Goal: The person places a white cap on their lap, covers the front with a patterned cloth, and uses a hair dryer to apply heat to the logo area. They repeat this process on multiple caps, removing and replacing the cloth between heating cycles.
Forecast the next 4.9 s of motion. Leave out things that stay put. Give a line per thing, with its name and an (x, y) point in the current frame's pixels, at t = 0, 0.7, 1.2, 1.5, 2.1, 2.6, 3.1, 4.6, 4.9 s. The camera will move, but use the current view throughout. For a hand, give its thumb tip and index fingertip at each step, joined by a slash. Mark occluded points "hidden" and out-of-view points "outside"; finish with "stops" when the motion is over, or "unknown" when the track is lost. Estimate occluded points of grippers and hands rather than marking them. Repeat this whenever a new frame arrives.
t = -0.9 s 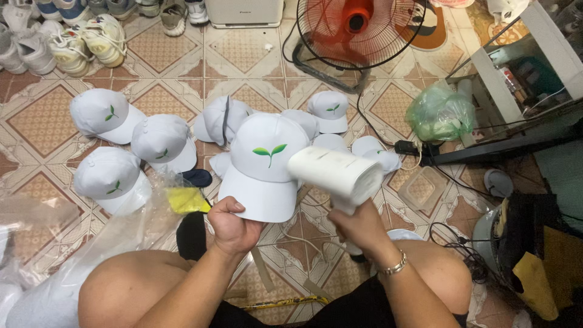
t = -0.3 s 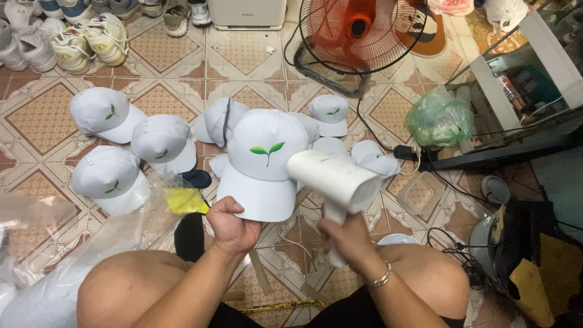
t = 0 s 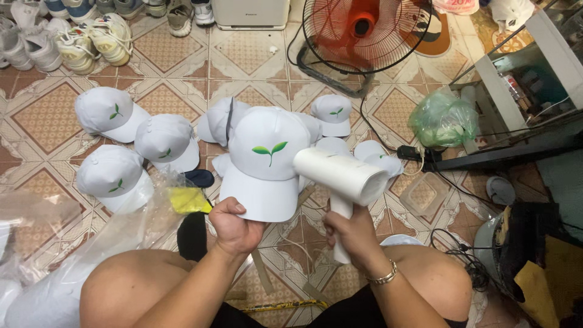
white cap with green sprout logo: (265, 162) (264, 160) (264, 159) (264, 160) (269, 164) (286, 171) (302, 183) (264, 168) (264, 167)
white handheld steamer (dryer-like): (341, 180) (328, 185) (339, 177) (325, 192) (348, 171) (411, 162) (397, 168) (333, 195) (334, 196)
left hand: (237, 205)/(259, 171) (242, 206)/(259, 172) (242, 207)/(260, 171) (242, 205)/(260, 171) (241, 206)/(261, 172) (238, 204)/(268, 175) (281, 219)/(291, 193) (266, 216)/(273, 217) (270, 217)/(274, 218)
right hand: (322, 217)/(327, 210) (313, 227)/(318, 215) (326, 217)/(329, 211) (316, 233)/(319, 224) (329, 210)/(332, 206) (367, 183)/(370, 177) (351, 180)/(364, 151) (333, 226)/(336, 213) (333, 228)/(339, 218)

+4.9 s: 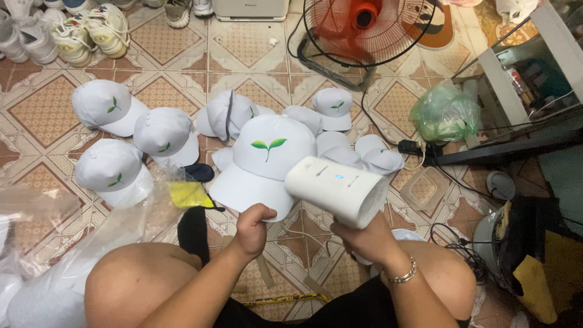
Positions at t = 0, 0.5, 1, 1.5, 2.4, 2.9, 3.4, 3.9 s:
white handheld steamer (dryer-like): (337, 193) (347, 181) (339, 184) (342, 183) (348, 176) (332, 190) (409, 160) (346, 185)
left hand: (271, 214)/(276, 215) (272, 213)/(278, 217) (275, 215)/(280, 218) (273, 211)/(280, 204) (274, 210)/(279, 202) (278, 216)/(282, 218) (262, 208)/(270, 187) (250, 199)/(264, 171)
right hand: (336, 225)/(342, 216) (337, 219)/(341, 214) (334, 220)/(337, 211) (330, 219)/(334, 211) (335, 215)/(339, 205) (333, 222)/(336, 206) (375, 190)/(380, 185) (343, 224)/(350, 205)

